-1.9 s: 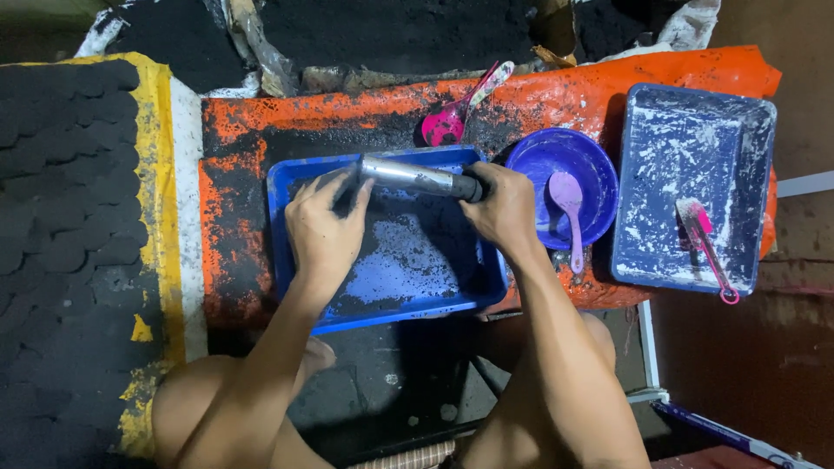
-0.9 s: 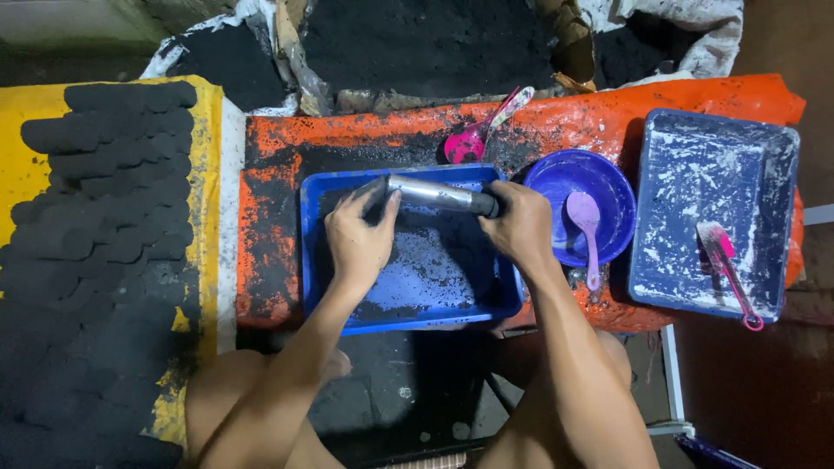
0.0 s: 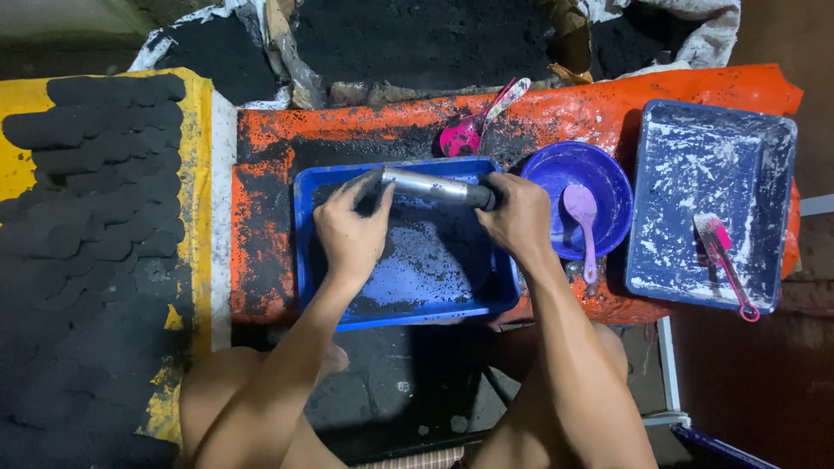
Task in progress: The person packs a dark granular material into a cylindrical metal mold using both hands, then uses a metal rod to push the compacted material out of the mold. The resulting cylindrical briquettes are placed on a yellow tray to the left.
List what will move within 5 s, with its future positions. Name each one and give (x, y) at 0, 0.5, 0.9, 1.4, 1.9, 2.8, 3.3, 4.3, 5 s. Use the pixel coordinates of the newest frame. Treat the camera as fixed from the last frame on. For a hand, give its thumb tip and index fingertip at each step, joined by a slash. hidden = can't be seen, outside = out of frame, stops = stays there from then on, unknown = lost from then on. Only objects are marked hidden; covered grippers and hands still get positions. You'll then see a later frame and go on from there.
silver metal tube mold: (425, 185) (427, 184) (424, 185) (423, 187) (428, 192) (381, 238) (390, 245) (406, 241) (415, 203)
dark plunger rod: (483, 197) (484, 196) (484, 196) (483, 196) (487, 201) (444, 235) (440, 244) (449, 246) (443, 227)
black cylindrical briquette: hidden hidden hidden hidden hidden hidden (334, 248) (351, 233) (379, 169)
left hand: (390, 182)/(380, 175) (388, 183)/(381, 178) (385, 184)/(379, 177) (377, 169)/(385, 168) (379, 173)/(386, 172) (406, 223)/(410, 234) (415, 231)/(419, 241) (413, 234)/(429, 233) (427, 209)/(387, 198)
right hand: (478, 206)/(487, 196) (479, 204)/(485, 192) (475, 204)/(486, 192) (482, 208)/(483, 192) (477, 215)/(479, 199) (444, 244)/(441, 225) (440, 256)/(435, 237) (433, 262)/(443, 258) (415, 239)/(430, 242)

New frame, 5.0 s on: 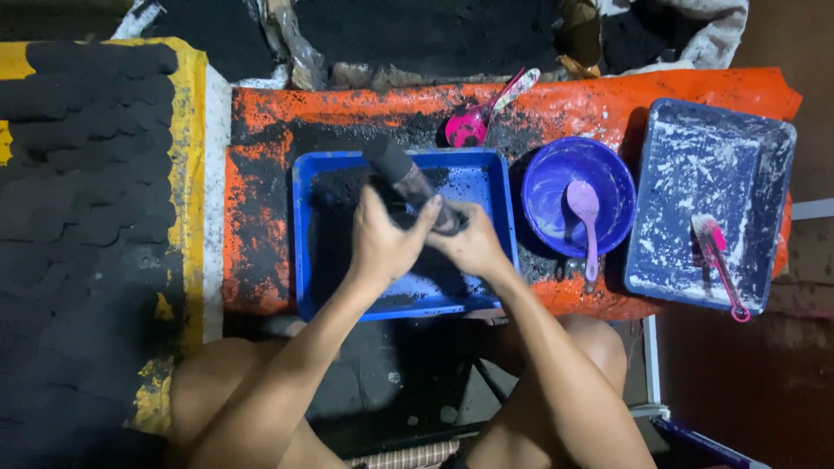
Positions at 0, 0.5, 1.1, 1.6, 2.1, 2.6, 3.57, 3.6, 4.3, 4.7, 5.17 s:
silver metal tube mold: (422, 197) (415, 218) (421, 198) (419, 199) (419, 191) (435, 216) (434, 208) stops
dark plunger rod: (450, 223) (429, 245) (448, 228) (449, 227) (453, 220) (478, 222) hidden hidden hidden hidden (484, 257)
black cylindrical briquette: (387, 159) (390, 170) (393, 151) (387, 155) (367, 140) (393, 164) (448, 217) (448, 217) (439, 216) (425, 221) (347, 314)
left hand: (438, 204)/(395, 191) (438, 210)/(428, 205) (404, 168)/(395, 150) (401, 164)/(394, 160) (371, 149)/(371, 152) (396, 170)/(396, 175) (452, 217)/(439, 219) (453, 216)/(440, 214) (438, 234)/(427, 202) (435, 243)/(420, 205) (372, 332)/(326, 293)
right hand: (420, 234)/(435, 237) (403, 264)/(410, 262) (413, 236)/(428, 239) (411, 233)/(425, 235) (417, 232)/(431, 223) (476, 243)/(476, 218) (448, 237)/(445, 194) (448, 236)/(445, 195) (437, 244)/(438, 193) (458, 232)/(448, 181) (462, 315)/(468, 291)

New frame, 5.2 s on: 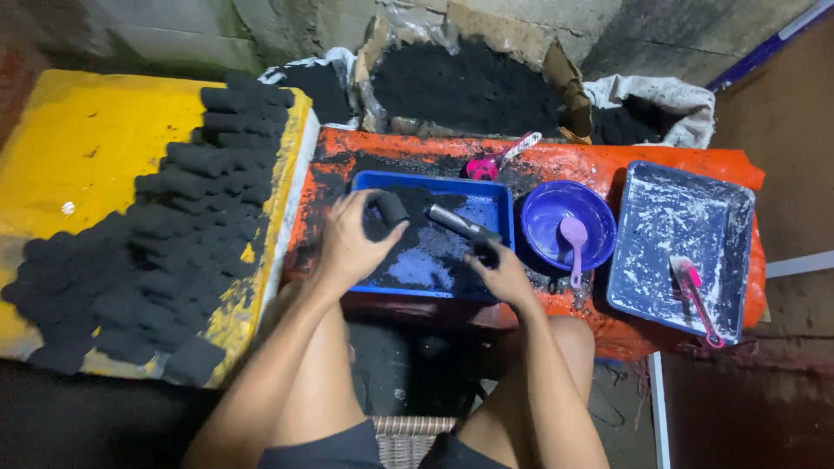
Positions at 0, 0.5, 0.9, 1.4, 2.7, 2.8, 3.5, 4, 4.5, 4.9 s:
silver metal tube mold: (456, 223) (456, 223) (456, 223) (456, 223) (456, 223) (456, 223) (417, 224) (408, 218) (403, 216) (367, 198)
dark plunger rod: (489, 238) (489, 238) (489, 238) (489, 238) (489, 238) (477, 225) (438, 235) (453, 231) (452, 231) (461, 222)
black cylindrical briquette: (390, 210) (12, 240) outside outside (10, 285) (10, 285) (10, 285) hidden hidden hidden
left hand: (403, 224)/(380, 195) (72, 252)/(31, 234) (6, 292)/outside (33, 295)/outside (383, 263)/(378, 257) (387, 255)/(389, 248) (411, 221)/(421, 214) (400, 216)/(416, 204) (399, 223)/(410, 202) (364, 206)/(383, 184)
right hand: (463, 254)/(470, 245) (451, 316)/(461, 291) (449, 323)/(453, 305) (453, 320)/(459, 296) (476, 233)/(491, 196) (480, 234)/(477, 206) (437, 252)/(442, 236) (465, 259)/(467, 235) (466, 260)/(461, 234) (479, 232)/(477, 237)

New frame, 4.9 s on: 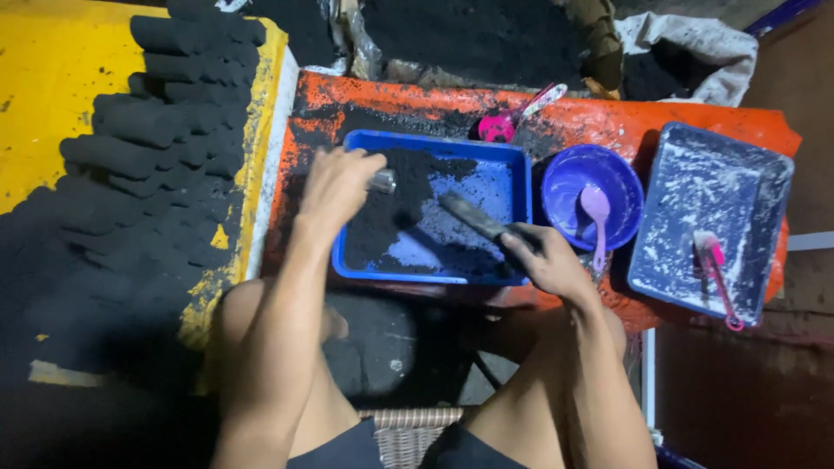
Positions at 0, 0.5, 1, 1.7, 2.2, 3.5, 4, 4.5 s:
silver metal tube mold: (361, 176) (386, 200) (382, 221) (391, 206) (387, 217) (410, 203) (403, 209) (407, 194)
dark plunger rod: (485, 224) (501, 215) (474, 227) stops
left hand: (361, 192)/(384, 166) (387, 216)/(410, 200) (381, 233)/(394, 231) (393, 211)/(409, 203) (389, 226)/(403, 222) (409, 209)/(433, 178) (407, 220)/(422, 195) (406, 202)/(426, 179)
right hand: (506, 238)/(500, 240) (490, 227)/(490, 197) (441, 244)/(415, 225) (445, 211)/(441, 227) (400, 256)/(391, 227) (424, 224)/(433, 203) (454, 225)/(433, 216) (455, 197)/(444, 204)

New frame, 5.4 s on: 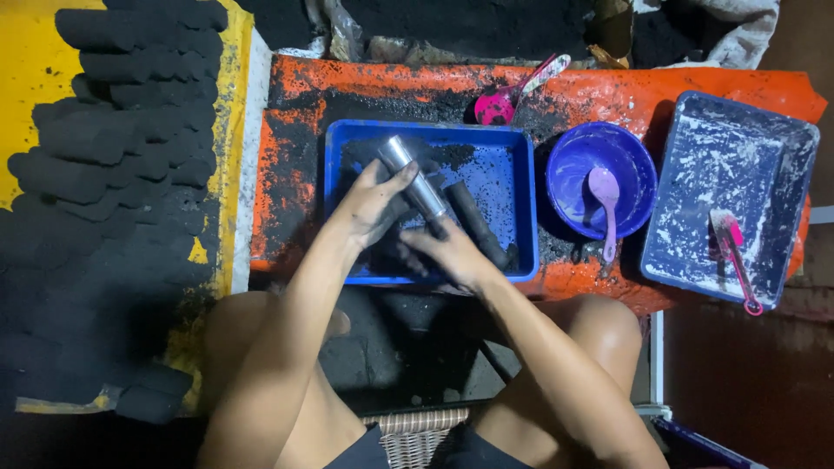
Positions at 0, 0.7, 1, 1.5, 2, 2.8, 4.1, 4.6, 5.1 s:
silver metal tube mold: (417, 184) (380, 191) (400, 181) (497, 180) (493, 186) (504, 167) (506, 163) (509, 166) (425, 190)
left hand: (422, 162)/(412, 159) (379, 145)/(370, 151) (420, 151)/(395, 134) (398, 144)/(396, 143) (412, 158)/(409, 158) (400, 183)/(387, 166) (407, 183)/(398, 158) (394, 174)/(387, 169) (408, 193)/(405, 162)
right hand: (392, 228)/(392, 251) (380, 243)/(386, 243) (405, 220)/(420, 192) (477, 186)/(490, 183) (481, 192)/(488, 191) (485, 181)/(496, 183) (478, 253)/(476, 234) (490, 171)/(523, 158) (414, 205)/(422, 189)

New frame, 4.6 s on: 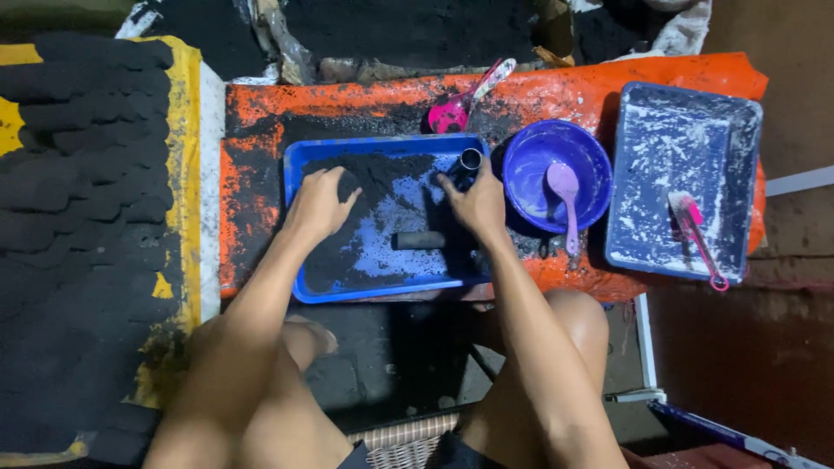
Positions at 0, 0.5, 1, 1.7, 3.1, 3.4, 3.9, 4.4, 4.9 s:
silver metal tube mold: (464, 171) (385, 202) (383, 207) (391, 215) (409, 203) (392, 205) stops
left hand: (351, 190)/(344, 186) (360, 208)/(355, 178) (375, 212)/(368, 178) (391, 208)/(390, 180) (354, 200)/(354, 186) (364, 187)/(356, 170) (393, 209)/(385, 180) (406, 197)/(398, 185) (362, 205)/(334, 170)
right hand: (442, 178)/(474, 162) (372, 218)/(379, 202) (373, 222)/(381, 212) (375, 222)/(382, 217) (389, 218)/(400, 209) (374, 219)/(387, 205) (377, 218)/(388, 208) (382, 221)/(397, 224) (376, 221)/(387, 210)

